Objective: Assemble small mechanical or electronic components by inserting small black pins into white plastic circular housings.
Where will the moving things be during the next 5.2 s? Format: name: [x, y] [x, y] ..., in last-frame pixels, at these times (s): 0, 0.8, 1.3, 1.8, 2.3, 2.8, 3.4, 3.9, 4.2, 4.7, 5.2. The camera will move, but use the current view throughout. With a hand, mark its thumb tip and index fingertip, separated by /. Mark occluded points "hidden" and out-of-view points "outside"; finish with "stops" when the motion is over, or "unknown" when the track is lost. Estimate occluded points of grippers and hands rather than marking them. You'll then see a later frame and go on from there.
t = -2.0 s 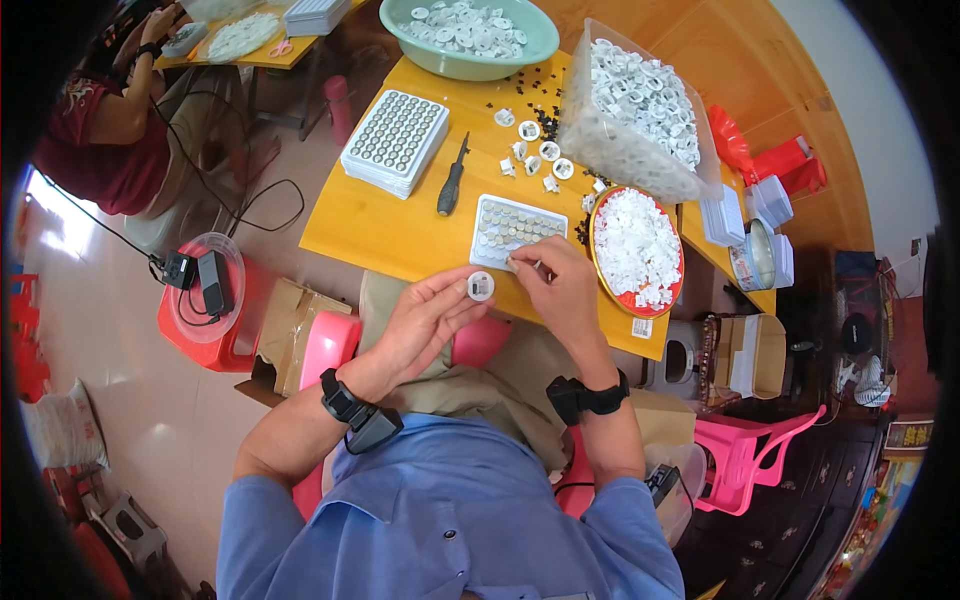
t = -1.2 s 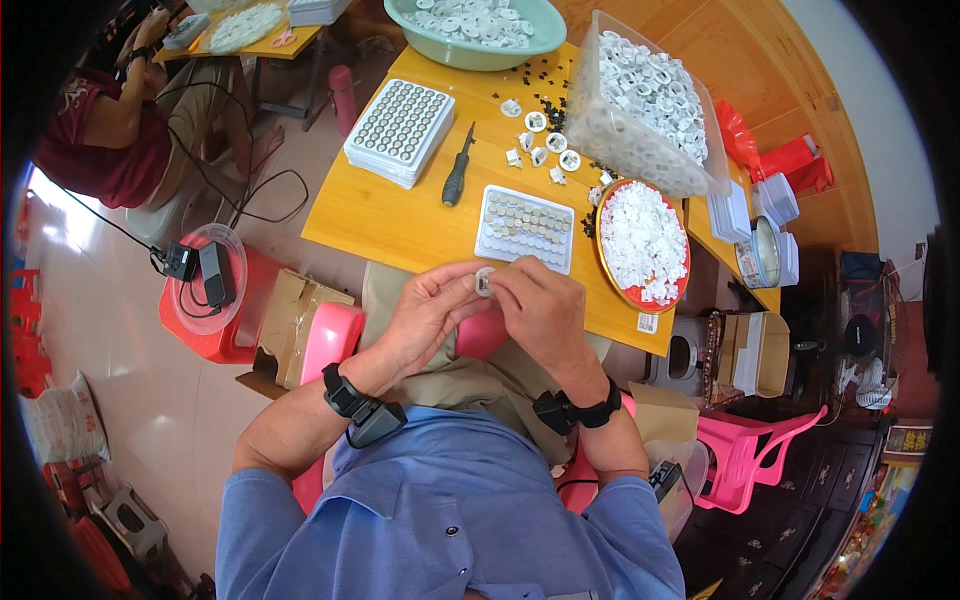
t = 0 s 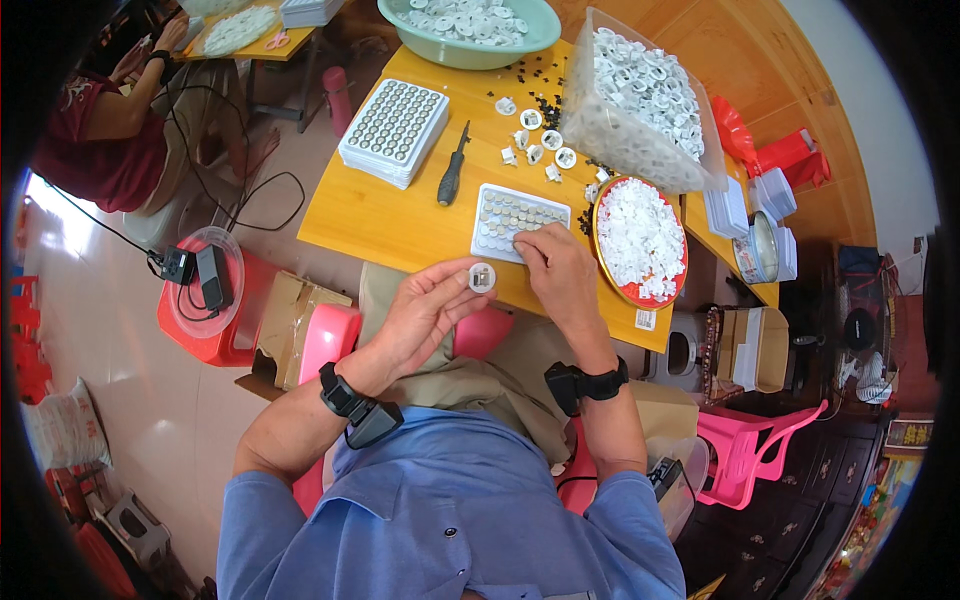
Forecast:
white round plastic housing: [482, 277] [480, 279] [479, 280] [477, 283] [478, 283] [471, 296] [477, 288] stops
small white plastic cover: hidden hidden hidden hidden hidden hidden hidden [604, 231] [523, 265] [484, 284] hidden
right hand: [525, 244]/[523, 240] [496, 279]/[501, 277] [493, 282]/[495, 278] [493, 281]/[499, 273] [493, 278]/[495, 273] [532, 270]/[528, 266] [633, 259]/[637, 254] [609, 240]/[607, 225] [534, 268]/[531, 259] [495, 285]/[497, 275] [493, 285]/[495, 271]

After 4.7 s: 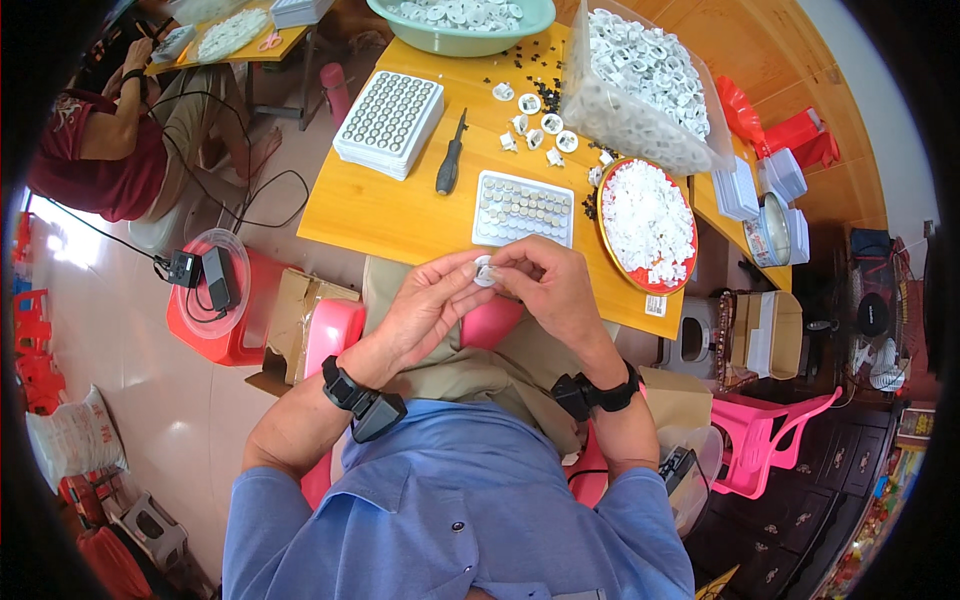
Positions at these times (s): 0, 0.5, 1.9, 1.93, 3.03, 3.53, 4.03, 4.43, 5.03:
left hand: [468, 263]/[489, 254] [474, 273]/[485, 257] [472, 281]/[473, 270] [472, 281]/[472, 270] [468, 265]/[482, 256] [468, 269]/[475, 253] [469, 267]/[472, 245] [469, 268]/[471, 250] [466, 261]/[479, 256]
right hand: [498, 274]/[499, 264] [496, 274]/[497, 260] [489, 283]/[489, 277] [489, 283]/[488, 276] [489, 278]/[491, 257] [487, 281]/[491, 259] [484, 286]/[493, 262] [483, 282]/[488, 265] [525, 196]/[520, 189]

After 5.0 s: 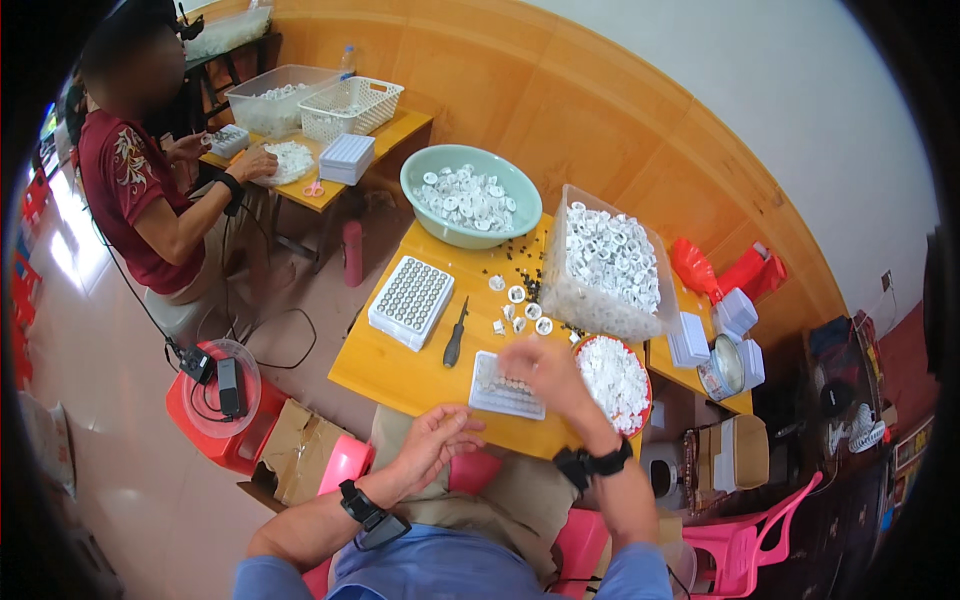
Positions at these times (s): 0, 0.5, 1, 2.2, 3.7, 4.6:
white round plastic housing: [498, 327] [497, 323] [485, 384] [477, 431] [469, 422] [470, 421]
left hand: [461, 416]/[471, 413] [460, 413]/[470, 416] [456, 405]/[468, 390] [465, 427]/[473, 418] [459, 417]/[473, 405] [458, 419]/[474, 406]
right hand: [510, 367]/[506, 362] [504, 320]/[509, 320] [494, 393]/[495, 389] [495, 433]/[490, 410] [486, 423]/[487, 417] [490, 413]/[491, 410]

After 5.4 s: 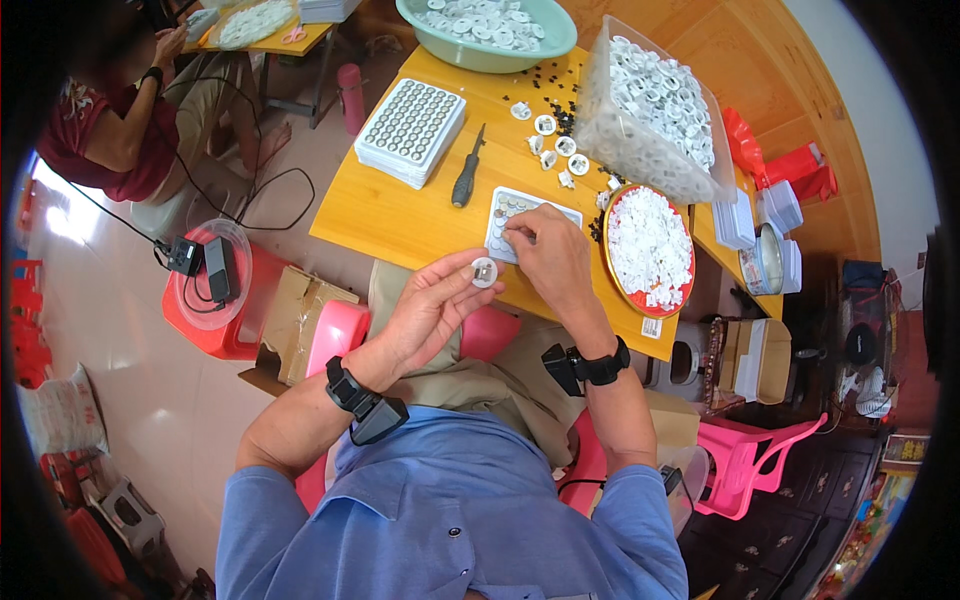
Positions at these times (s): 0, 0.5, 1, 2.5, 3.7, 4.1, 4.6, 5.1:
white round plastic housing: [483, 271] [484, 275] [484, 275] [476, 294] [486, 280] stops
small white plastic cover: hidden hidden hidden hidden [541, 257] [515, 271] [490, 285] hidden
left hand: [467, 267]/[487, 252] [468, 269]/[488, 256] [469, 270]/[490, 256] [480, 294]/[487, 281] [468, 271]/[492, 263] [468, 269]/[490, 261] [471, 273]/[495, 265] [480, 283]/[494, 268]
right hand: [513, 232]/[515, 229] [504, 276]/[507, 270] [500, 280]/[502, 279] [624, 254]/[625, 249] [547, 262]/[543, 246] [524, 275]/[523, 266] [503, 284]/[502, 275] [502, 284]/[504, 269]

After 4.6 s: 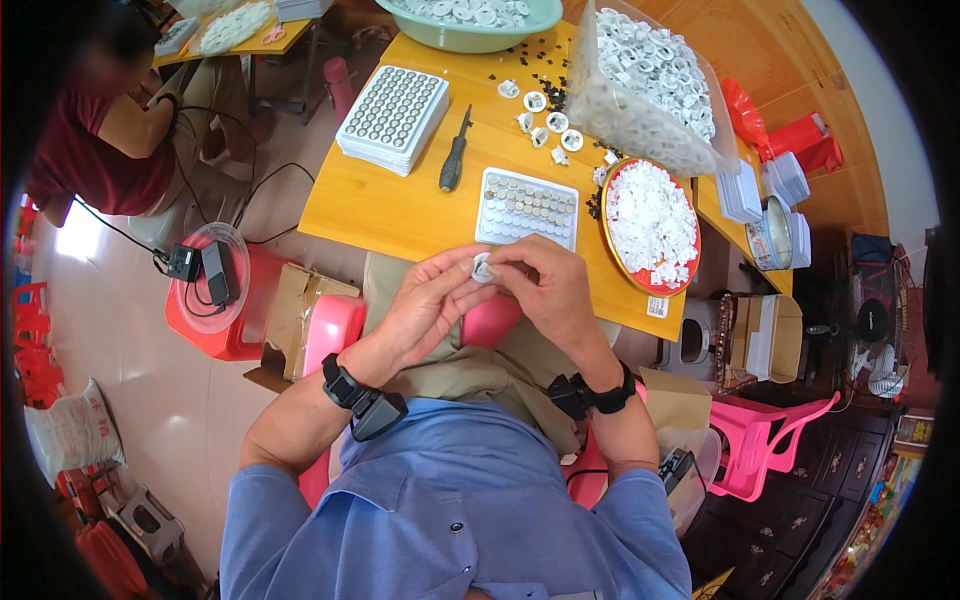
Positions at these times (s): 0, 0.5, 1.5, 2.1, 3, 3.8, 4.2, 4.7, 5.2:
left hand: [464, 259]/[490, 249] [474, 269]/[489, 253] [473, 260]/[484, 258] [470, 261]/[482, 255] [465, 260]/[468, 243] [469, 266]/[470, 248] [472, 268]/[484, 257] [465, 253]/[479, 256] [471, 261]/[484, 264]
right hand: [498, 269]/[497, 259] [497, 268]/[499, 253] [498, 271]/[497, 263] [495, 283]/[493, 260] [481, 287]/[490, 258] [483, 281]/[490, 263] [500, 278]/[497, 259] [539, 85]/[532, 75] [515, 105]/[511, 97]

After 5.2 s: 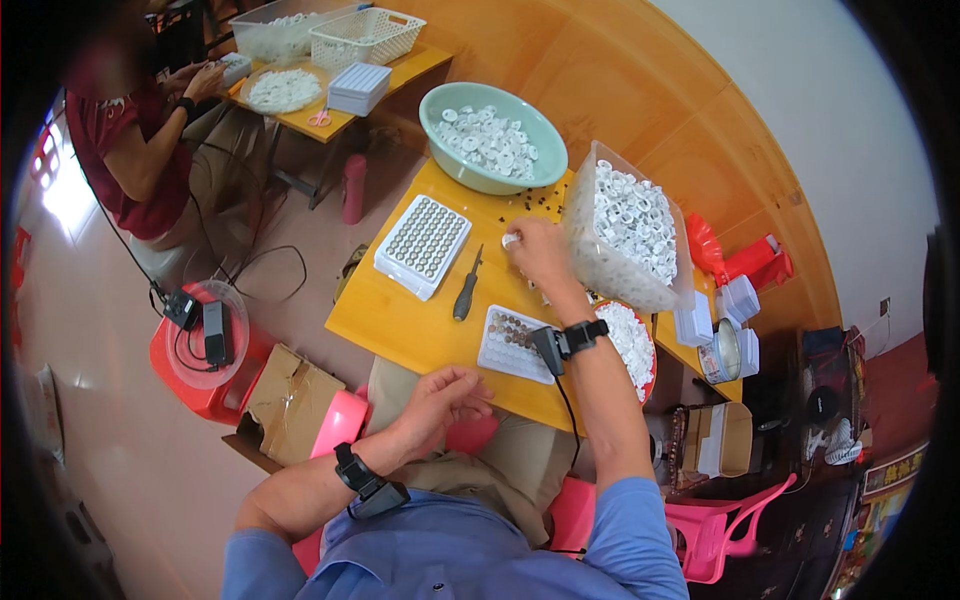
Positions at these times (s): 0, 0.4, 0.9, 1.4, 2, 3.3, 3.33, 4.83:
white round plastic housing: [510, 240] [497, 355] [484, 383] [495, 374] [473, 371] stops
left hand: [470, 376]/[480, 380] [476, 375]/[476, 345] [473, 385]/[471, 376] [480, 391]/[486, 365] [461, 372]/[474, 358] [459, 376]/[475, 366] [459, 376]/[475, 366] [465, 372]/[482, 362]
right hand: [515, 243]/[513, 235] [513, 348]/[501, 338] [501, 378]/[496, 369] [507, 372]/[502, 375] [528, 368]/[532, 362] [555, 343]/[553, 337] [542, 339]/[541, 334] [491, 379]/[493, 380]

